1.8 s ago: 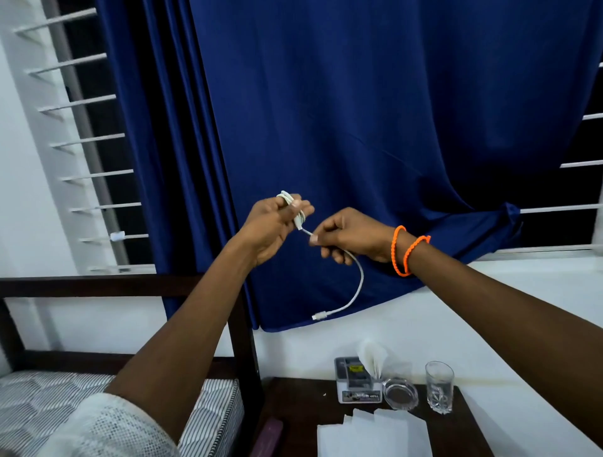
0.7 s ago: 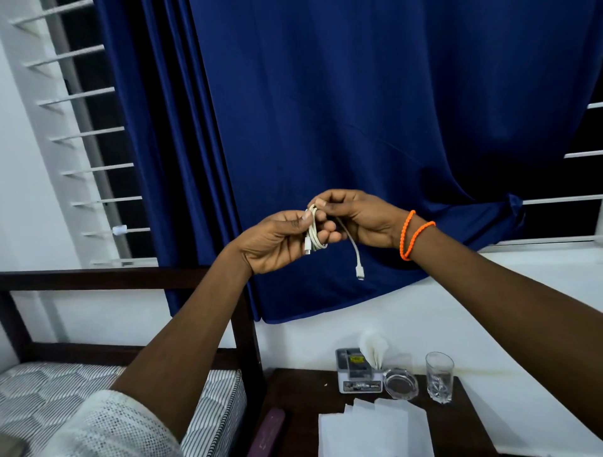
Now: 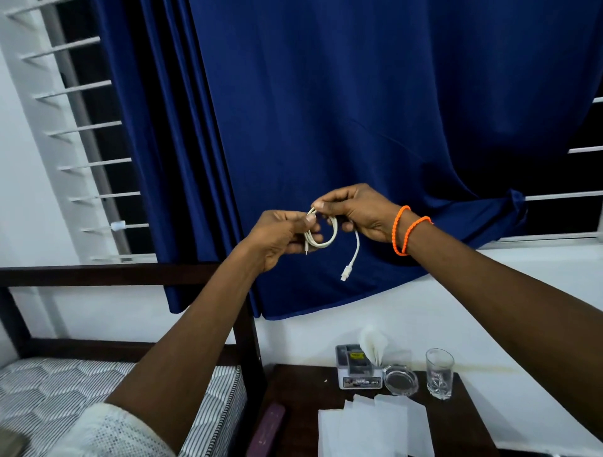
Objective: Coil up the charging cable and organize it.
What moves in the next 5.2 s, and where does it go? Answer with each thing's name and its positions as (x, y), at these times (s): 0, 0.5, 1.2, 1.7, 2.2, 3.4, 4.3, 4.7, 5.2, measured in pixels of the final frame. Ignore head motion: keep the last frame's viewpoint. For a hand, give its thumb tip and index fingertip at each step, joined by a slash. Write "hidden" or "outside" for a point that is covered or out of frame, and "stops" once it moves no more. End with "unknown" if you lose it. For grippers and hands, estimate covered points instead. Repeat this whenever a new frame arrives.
white charging cable: (320, 231) (304, 222) (303, 224) (306, 224) (306, 229) (317, 238) (320, 231) (314, 239) (317, 242)
left hand: (314, 219)/(318, 224) (297, 218)/(300, 222) (295, 221)/(298, 224) (299, 223)/(303, 227) (299, 228)/(306, 229) (304, 237)/(310, 236) (310, 230)/(318, 230) (301, 238)/(306, 237) (305, 242)/(310, 242)
right hand: (317, 206)/(314, 209) (333, 236)/(325, 222) (319, 231)/(320, 235) (316, 216)/(325, 231) (319, 222)/(311, 229) (319, 221)/(315, 234) (324, 216)/(317, 227) (336, 238)/(333, 243) (334, 234)/(341, 226)

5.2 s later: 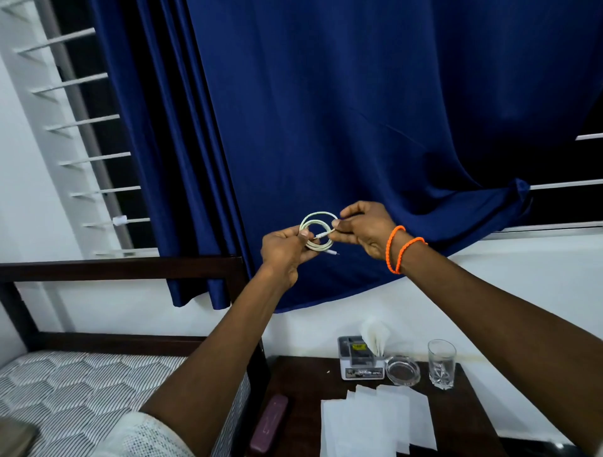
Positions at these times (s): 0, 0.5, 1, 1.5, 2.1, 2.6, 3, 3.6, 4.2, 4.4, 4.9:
white charging cable: (318, 234) (318, 230) (315, 234) (321, 238) (317, 250) (315, 270) (313, 308) (305, 347) (304, 351) (305, 344) (310, 327)
left hand: (306, 234)/(310, 234) (305, 232)/(310, 233) (304, 234)/(308, 234) (308, 235)/(316, 233) (304, 241)/(311, 248) (305, 272)/(304, 273) (305, 308)/(305, 311) (296, 346)/(296, 346) (296, 354)/(300, 351) (296, 347)/(301, 342) (302, 326)/(308, 319)
right hand: (334, 225)/(342, 217) (328, 215)/(326, 199) (323, 224)/(332, 231) (327, 223)/(325, 221) (324, 252)/(322, 241) (323, 267)/(322, 261) (321, 306)/(324, 296) (311, 346)/(313, 336) (310, 341)/(307, 342) (313, 332)/(311, 335) (306, 331)/(304, 329)

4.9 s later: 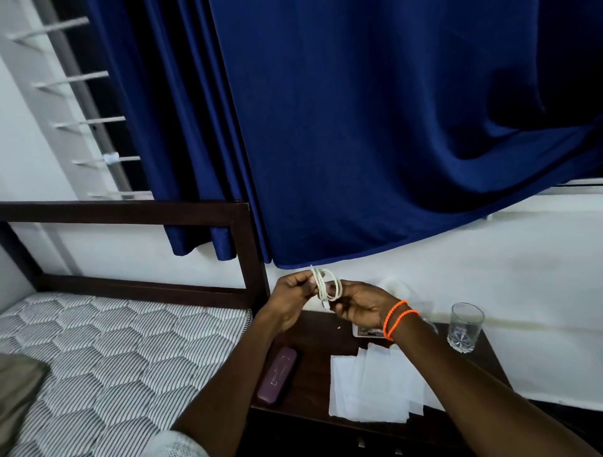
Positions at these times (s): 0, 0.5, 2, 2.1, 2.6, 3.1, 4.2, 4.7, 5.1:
white charging cable: (326, 285) (323, 279) (339, 249) (337, 250) (328, 278) (321, 315) (314, 322) stops
left hand: (317, 283)/(324, 276) (323, 285)/(327, 275) (344, 255)/(347, 254) (335, 250)/(342, 256) (314, 274)/(321, 272) (313, 306)/(312, 311) (304, 314)/(303, 319) (309, 317)/(311, 314) (310, 316)/(310, 317)
right hand: (322, 290)/(319, 288) (322, 284)/(320, 281) (346, 258)/(338, 256) (345, 253)/(336, 256) (340, 269)/(335, 281) (333, 315)/(330, 317) (322, 325)/(325, 330) stops

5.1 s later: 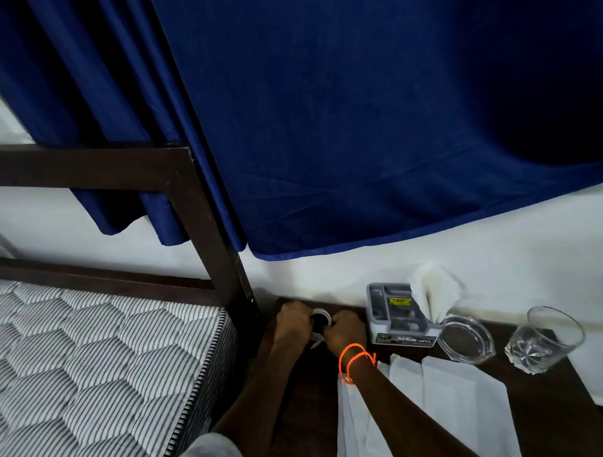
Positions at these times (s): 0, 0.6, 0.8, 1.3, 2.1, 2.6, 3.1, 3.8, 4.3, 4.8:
white charging cable: (319, 323) (317, 317) (315, 311) (291, 290) (321, 312) (328, 328) (307, 310) (309, 308) (284, 282) (320, 299)
left hand: (308, 313)/(309, 312) (309, 312)/(307, 314) (312, 310)/(307, 311) (291, 300)/(288, 298) (308, 306)/(310, 309) (314, 321)/(332, 331) (293, 292)/(308, 300) (279, 274)/(297, 299) (255, 260)/(267, 255) (289, 259)/(313, 287)
right hand: (325, 329)/(328, 333) (324, 322)/(326, 319) (321, 308)/(327, 307) (318, 331)/(325, 322) (341, 283)/(322, 304) (341, 312)/(321, 302) (326, 304)/(315, 298) (321, 290)/(332, 282) (324, 338)/(338, 342) (369, 318)/(382, 324)

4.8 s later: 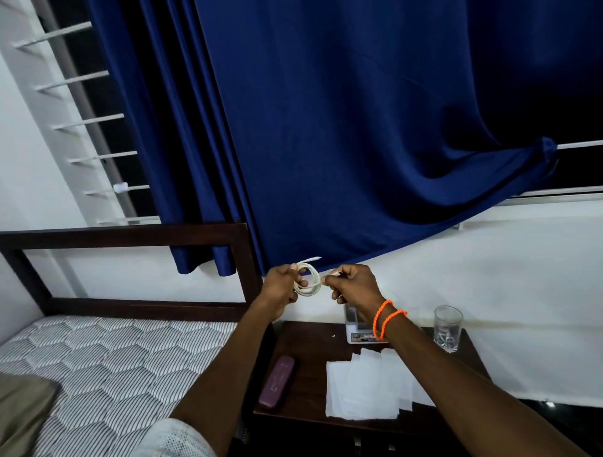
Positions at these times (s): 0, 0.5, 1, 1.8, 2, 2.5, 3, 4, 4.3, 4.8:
white charging cable: (306, 279) (313, 282) (306, 273) (300, 274) (307, 275) (318, 276) (309, 269) (308, 276) (308, 277) (310, 298)
left hand: (294, 266)/(304, 275) (305, 267)/(313, 274) (291, 260)/(299, 265) (281, 263)/(288, 267) (291, 261)/(298, 267) (310, 262)/(317, 269) (302, 252)/(312, 260) (298, 258)/(309, 266) (298, 272)/(297, 271) (293, 291)/(293, 298)
right hand: (324, 282)/(330, 285) (319, 258)/(324, 265) (322, 259)/(317, 257) (315, 273)/(307, 282) (322, 268)/(315, 279) (335, 260)/(333, 265) (310, 262)/(310, 265) (311, 265)/(309, 263) (316, 268)/(314, 271) (318, 299)/(317, 304)

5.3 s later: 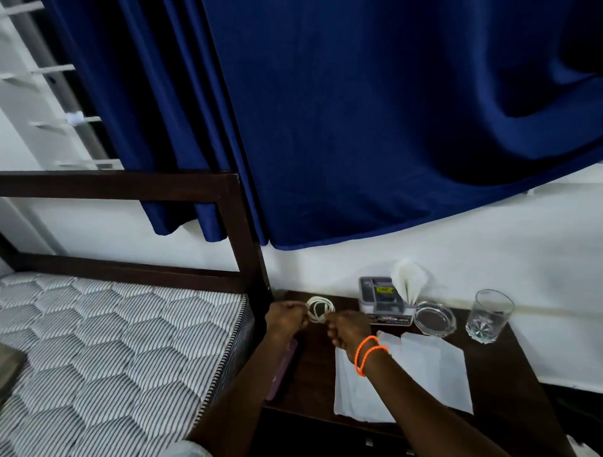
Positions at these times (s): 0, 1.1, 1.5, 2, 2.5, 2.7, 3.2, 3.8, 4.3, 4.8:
white charging cable: (320, 309) (318, 303) (310, 297) (296, 276) (305, 276) (302, 275) (314, 278) (316, 282) (306, 287) (312, 291)
left hand: (306, 310)/(308, 308) (317, 306)/(309, 302) (311, 291)/(316, 292) (297, 265)/(299, 264) (305, 264)/(312, 262) (303, 260)/(310, 258) (307, 268)/(313, 264) (312, 269)/(328, 262) (311, 279)/(317, 284) (317, 282)/(322, 272)
right hand: (325, 317)/(328, 322) (318, 306)/(318, 313) (313, 294)/(320, 303) (296, 315)/(302, 314) (320, 298)/(310, 289) (309, 284)/(306, 276) (322, 295)/(320, 279) (333, 284)/(317, 257) (309, 268)/(319, 267) (321, 267)/(318, 265)

